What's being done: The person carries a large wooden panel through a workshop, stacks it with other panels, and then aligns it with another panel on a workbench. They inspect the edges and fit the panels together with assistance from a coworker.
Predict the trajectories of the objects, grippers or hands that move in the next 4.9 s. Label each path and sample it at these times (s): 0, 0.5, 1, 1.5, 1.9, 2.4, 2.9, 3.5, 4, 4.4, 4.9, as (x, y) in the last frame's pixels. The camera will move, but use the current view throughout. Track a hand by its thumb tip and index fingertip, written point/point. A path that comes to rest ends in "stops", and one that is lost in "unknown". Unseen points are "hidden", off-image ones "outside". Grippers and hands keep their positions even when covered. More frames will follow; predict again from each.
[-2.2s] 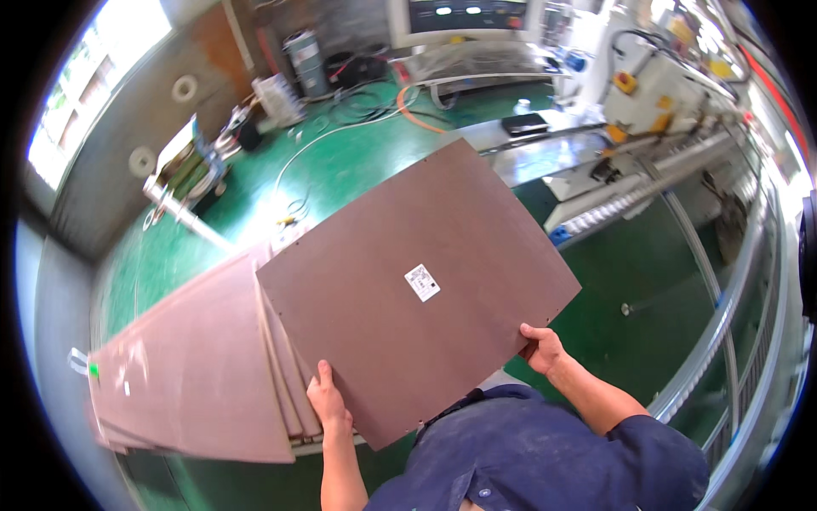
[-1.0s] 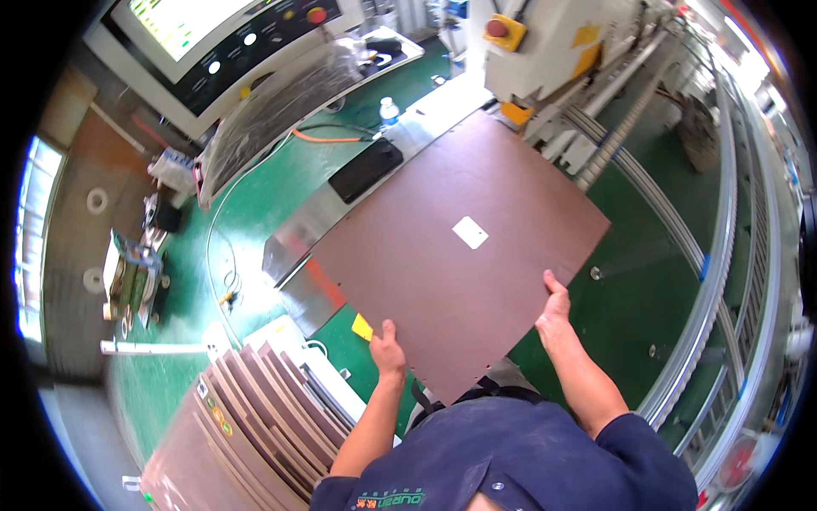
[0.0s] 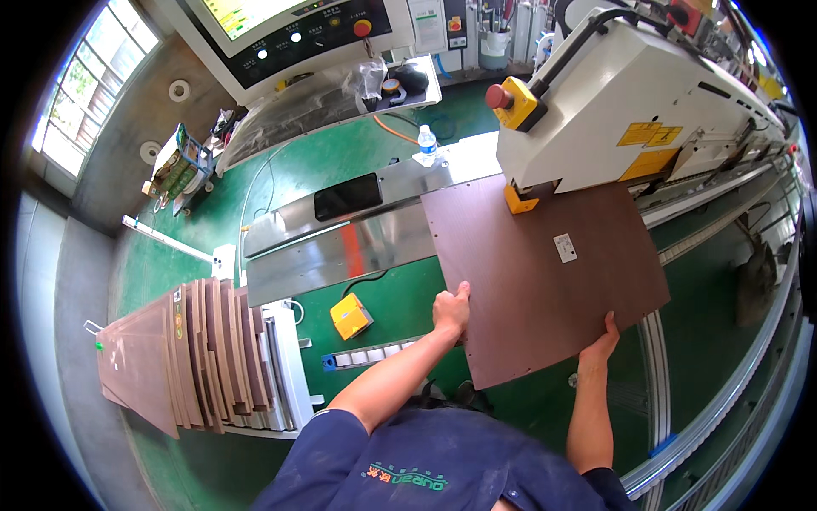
brown wooden panel with white label: (546, 266) (606, 242) (682, 240) (682, 240) (682, 240) (682, 240) hidden hidden hidden hidden hidden
left hand: (466, 278)/(456, 297) (517, 289)/(495, 283) (428, 361)/(435, 326) (421, 350)/(431, 323) (424, 333)/(438, 311) outside outside outside outside outside unknown
right hand: (612, 307)/(603, 300) (598, 308)/(590, 300) (481, 399)/(481, 400) (432, 441)/(435, 440) (376, 484)/(376, 482) (318, 507)/(319, 507) outside outside outside outside unknown

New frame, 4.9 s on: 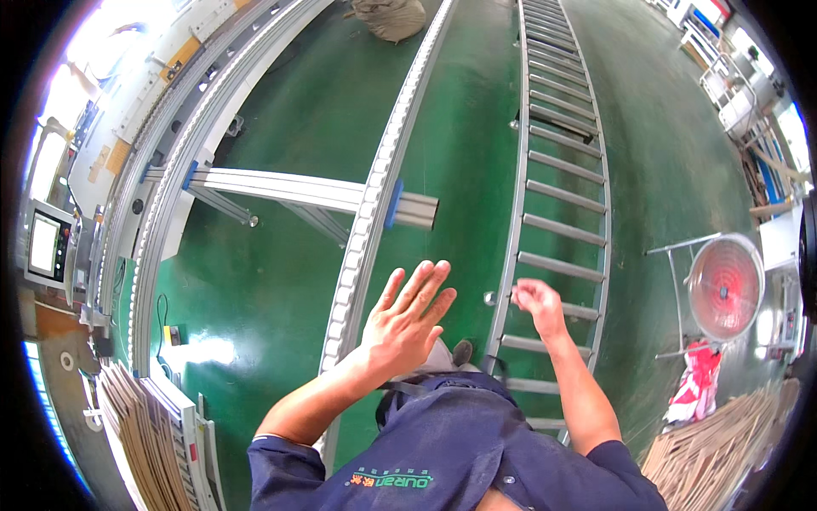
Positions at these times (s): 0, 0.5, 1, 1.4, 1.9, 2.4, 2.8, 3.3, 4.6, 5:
left hand: (437, 329)/(451, 288) (491, 133)/(509, 107) (491, 58)/(502, 49) (499, 12)/(505, 2) outside outside outside outside outside outside
right hand: (519, 290)/(517, 282) (501, 76)/(500, 66) (488, 30)/(491, 32) outside outside outside outside outside outside outside

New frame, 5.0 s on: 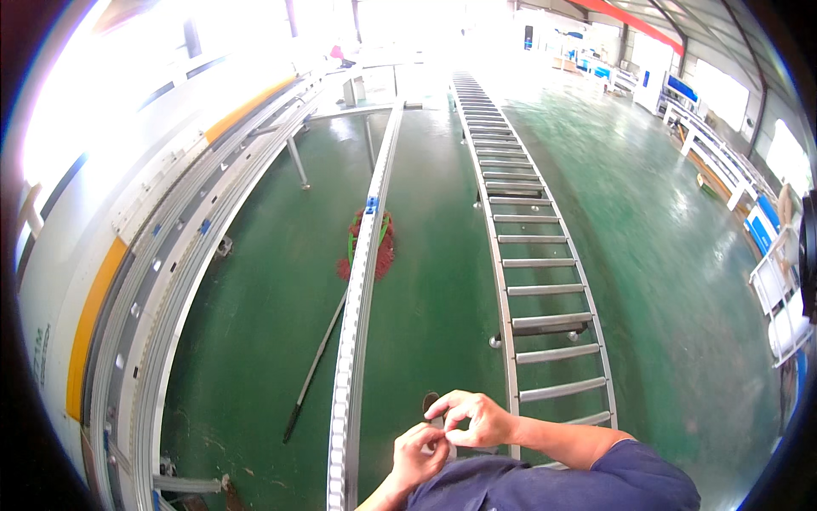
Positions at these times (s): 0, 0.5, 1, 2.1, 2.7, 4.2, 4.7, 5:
left hand: (444, 435)/(444, 433) (470, 252)/(469, 252) (420, 164)/(420, 165) (436, 95)/(435, 93) (438, 76)/(439, 74) (434, 58)/(433, 58) (436, 52)/(437, 51) (432, 51)/(432, 51)
right hand: (450, 432)/(451, 433) (474, 246)/(474, 244) (436, 152)/(430, 147) (440, 91)/(436, 90) (440, 74)/(439, 74) (437, 56)/(436, 55) stops

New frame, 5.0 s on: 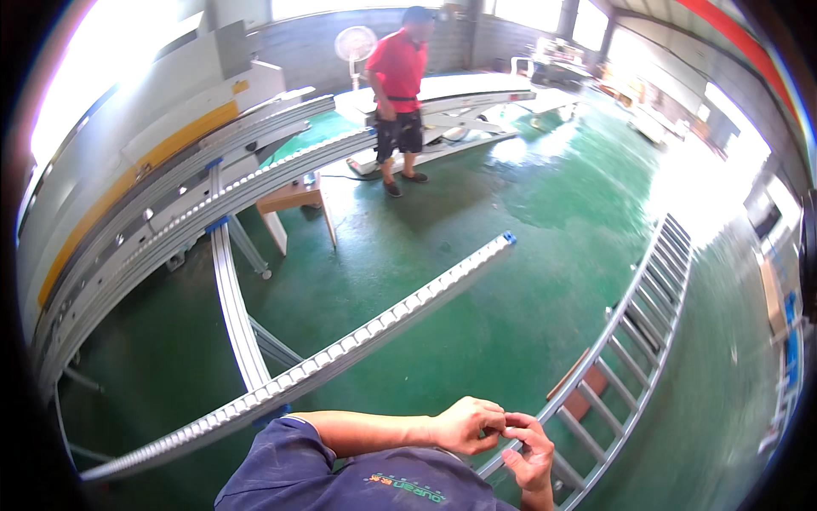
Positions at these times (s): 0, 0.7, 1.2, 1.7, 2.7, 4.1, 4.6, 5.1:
left hand: (492, 431)/(495, 429) (586, 211)/(578, 214) (542, 169)/(540, 172) (511, 124)/(510, 127) (481, 140)/(474, 143) (485, 185)/(486, 188) (448, 178)/(452, 184) (413, 157)/(411, 160)
right hand: (501, 449)/(505, 430) (615, 229)/(610, 222) (558, 148)/(552, 144) (526, 148)/(522, 147) (500, 154)/(500, 156) (454, 159)/(460, 157) (440, 152)/(444, 151) (451, 142)/(453, 142)

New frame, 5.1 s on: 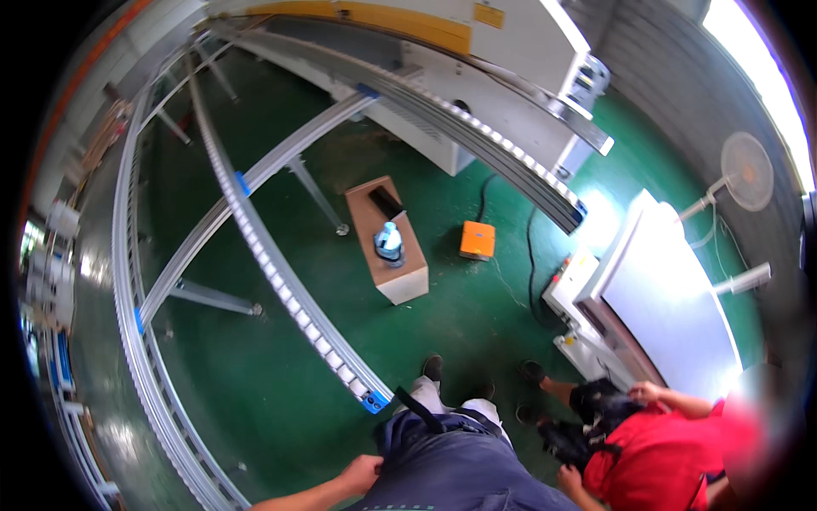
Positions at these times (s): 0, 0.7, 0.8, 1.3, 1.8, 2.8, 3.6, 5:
left hand: (379, 470)/(388, 462) (473, 435)/(487, 398) (478, 439)/(497, 401) (436, 443)/(454, 408) (496, 410)/(498, 378) (515, 398)/(524, 364) outside/(477, 299) unknown
right hand: (569, 465)/(566, 469) (591, 468)/(571, 461) (576, 482)/(551, 473) (555, 462)/(549, 457) (564, 418)/(555, 403) (611, 371)/(599, 347) unknown

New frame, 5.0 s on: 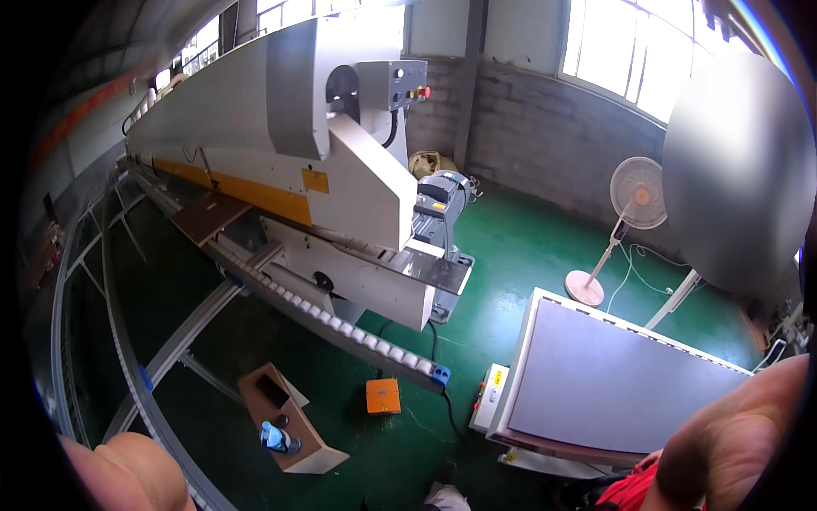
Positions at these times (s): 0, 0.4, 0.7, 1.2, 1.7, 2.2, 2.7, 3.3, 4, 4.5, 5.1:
brown wooden panel with white label: (208, 216) (208, 216) (208, 216) (208, 216) (208, 216) (208, 216) (353, 304) (406, 323) (523, 388) (527, 426) (482, 401)

